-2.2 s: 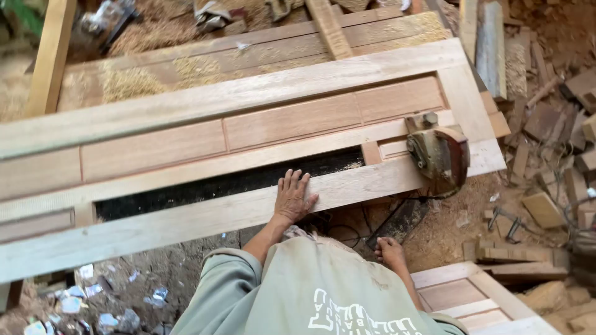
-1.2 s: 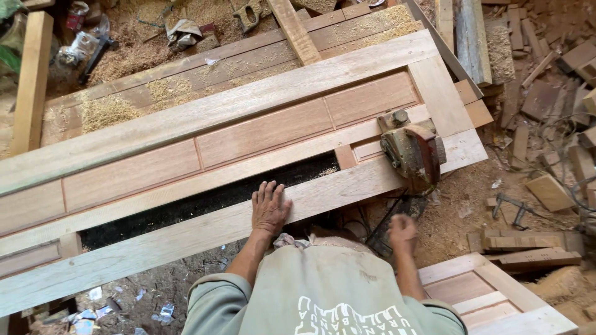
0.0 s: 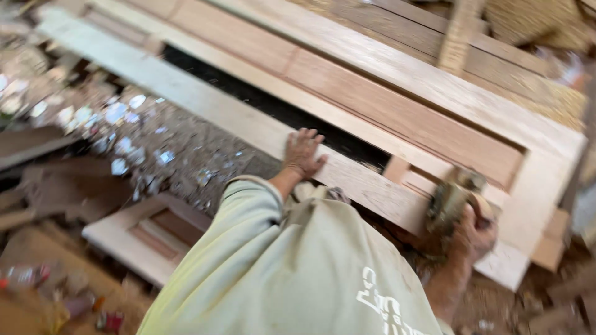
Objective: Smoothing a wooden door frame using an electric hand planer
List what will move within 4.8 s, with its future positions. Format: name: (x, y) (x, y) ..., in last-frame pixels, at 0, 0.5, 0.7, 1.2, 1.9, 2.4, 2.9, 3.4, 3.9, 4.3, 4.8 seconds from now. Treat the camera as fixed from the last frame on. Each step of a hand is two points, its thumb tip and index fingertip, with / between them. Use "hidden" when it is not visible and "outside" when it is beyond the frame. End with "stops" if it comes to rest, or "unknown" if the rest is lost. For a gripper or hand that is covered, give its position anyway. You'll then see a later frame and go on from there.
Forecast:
electric hand planer: (458, 209) (458, 207) (457, 205) (456, 206) (448, 207) (452, 210) (455, 210) (448, 216) (459, 220) (444, 231) (438, 241)
left hand: (327, 157)/(322, 136) (326, 156)/(321, 136) (326, 156)/(320, 136) (325, 157)/(320, 136) (319, 157)/(314, 136) (323, 161)/(319, 139) (324, 159)/(320, 140) (325, 162)/(322, 138) (379, 208)/(385, 184) (373, 259)/(393, 240) (331, 239)/(346, 217)
right hand: (469, 207)/(481, 205) (472, 207)/(479, 216) (471, 205)/(479, 217) (471, 208)/(479, 218) (461, 203)/(470, 216) (468, 207)/(476, 217) (468, 207)/(476, 217) (464, 207)/(467, 208) (479, 216)/(478, 225) (452, 242)/(456, 244) (458, 267)/(464, 254)

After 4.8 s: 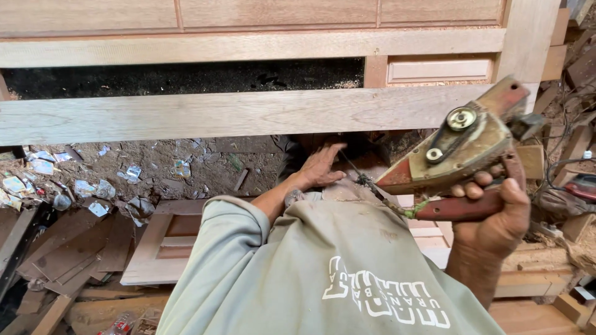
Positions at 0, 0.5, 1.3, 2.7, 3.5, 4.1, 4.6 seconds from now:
electric hand planer: (461, 149) (504, 122) (385, 134) (385, 116) (428, 146) (390, 131) (383, 111)
black power cord: (372, 186) (353, 176) (278, 175) (289, 149) (322, 171) (304, 154) (297, 148)
left hand: (343, 175)/(345, 146) (291, 157)/(282, 170) (195, 134)/(190, 137) (240, 90)/(233, 93) (276, 105)/(264, 107) (253, 81)/(247, 77) (254, 79)/(247, 75)
right hand: (503, 185)/(501, 162) (539, 149)/(543, 124) (383, 136)/(391, 140) (384, 121)/(392, 119) (428, 154)/(438, 155) (391, 137)/(398, 135) (379, 120)/(387, 121)

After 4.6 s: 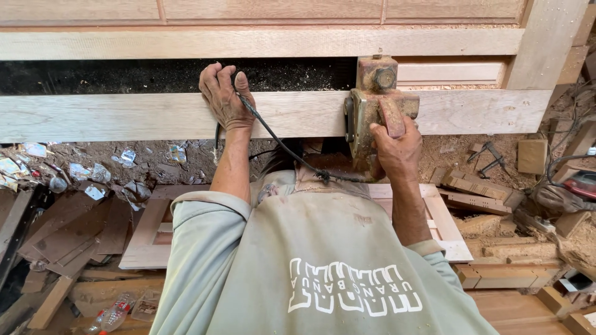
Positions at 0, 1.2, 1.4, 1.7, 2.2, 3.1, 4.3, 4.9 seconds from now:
electric hand planer: (379, 114) (383, 81) (404, 68) (460, 141) (490, 157) (390, 121) (393, 75) (535, 170)
black power cord: (287, 149) (288, 145) (300, 144) (351, 179) (383, 179) (310, 161) (307, 160) (423, 180)
left hand: (240, 76)/(233, 68) (238, 76)/(232, 70) (238, 77)/(234, 72) (325, 93)/(323, 80) (381, 104)/(379, 74) (263, 92)/(249, 81) (256, 96)/(247, 81) (417, 101)/(410, 75)
right hand: (375, 123)/(383, 124) (386, 80)/(392, 59) (405, 67)/(409, 52) (468, 149)/(473, 134) (497, 171)/(505, 161) (388, 132)/(397, 135) (379, 81)/(392, 86) (533, 176)/(539, 179)

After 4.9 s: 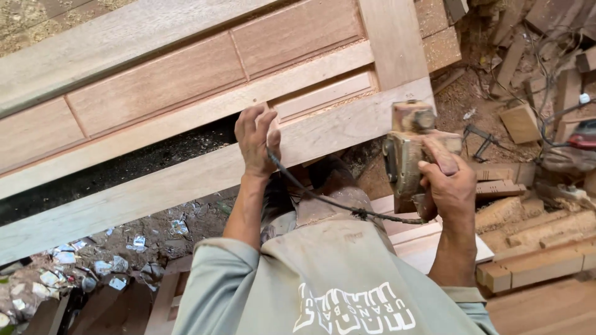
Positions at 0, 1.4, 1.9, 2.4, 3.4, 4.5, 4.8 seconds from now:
electric hand planer: (417, 156) (396, 62) outside (420, 106) hidden (411, 7) outside
black power cord: (321, 197) (331, 154) (341, 133) (340, 151) (353, 113) (354, 129) (359, 112)
left hand: (278, 134)/(275, 113) (293, 88)/(280, 72) (292, 90)/(281, 74) (298, 90)/(281, 71) (290, 88)/(280, 72) stops
right hand: (417, 163)/(426, 163) (397, 73)/(405, 75) outside (426, 116)/(432, 117) unknown

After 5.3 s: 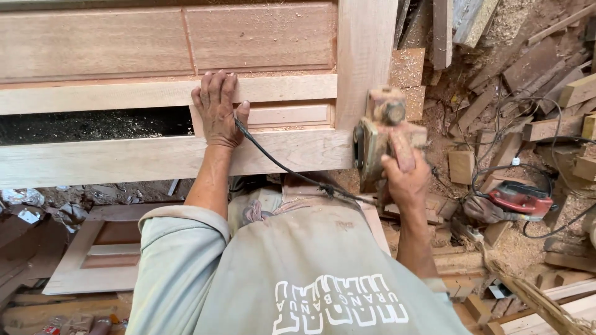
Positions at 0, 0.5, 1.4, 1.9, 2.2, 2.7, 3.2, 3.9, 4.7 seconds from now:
electric hand planer: (387, 141) (397, 31) (346, 153) (346, 99) (343, 50) (351, 106) (362, 172) (366, 74) (371, 156)
black power cord: (293, 173) (309, 126) (266, 191) (266, 185) (280, 173) (271, 185) (290, 184) stops
left hand: (248, 103)/(235, 75) (242, 102)/(237, 78) (240, 108)/(242, 86) (240, 109)/(239, 86) (242, 112)/(241, 88) (237, 112)/(236, 88) (267, 106)/(262, 80) (261, 107)/(259, 83) (263, 106)/(256, 78)
right hand: (383, 157)/(392, 159) (412, 13)/(412, 16) (346, 169)/(354, 166) (349, 112)/(354, 112) (349, 44)/(350, 37) (357, 118)/(359, 116) (362, 187)/(369, 187) (362, 83)/(371, 84) (367, 173)/(378, 175)

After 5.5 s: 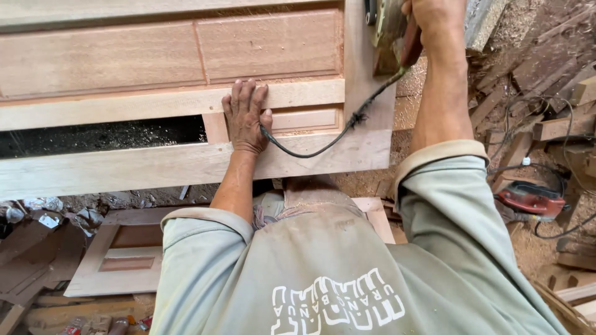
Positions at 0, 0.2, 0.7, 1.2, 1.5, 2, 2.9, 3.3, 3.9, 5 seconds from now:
electric hand planer: (393, 28) (395, 70) (397, 126) (411, 76) (419, 161) (422, 227) (364, 155) (390, 146) (390, 156) (397, 169)
black power cord: (321, 151) (310, 174) (305, 180) (332, 149) (332, 176) (321, 246) (326, 234) (331, 232) (333, 240) (347, 235)
left hand: (271, 112)/(266, 87) (269, 114)/(266, 89) (277, 112)/(271, 90) (276, 108)/(274, 87) (287, 113)/(279, 86) (314, 220)/(299, 209) (326, 224)/(307, 222) (337, 226)/(314, 221) (326, 222)/(312, 225) (350, 221)/(334, 214)
right hand: outside/(405, 1) (411, 73)/(404, 73) (399, 138)/(403, 138) (421, 45)/(419, 73) (429, 169)/(432, 162) (427, 242)/(435, 236) (380, 186)/(381, 170) (413, 171)/(410, 150) (411, 179)/(409, 160) (414, 198)/(415, 183)

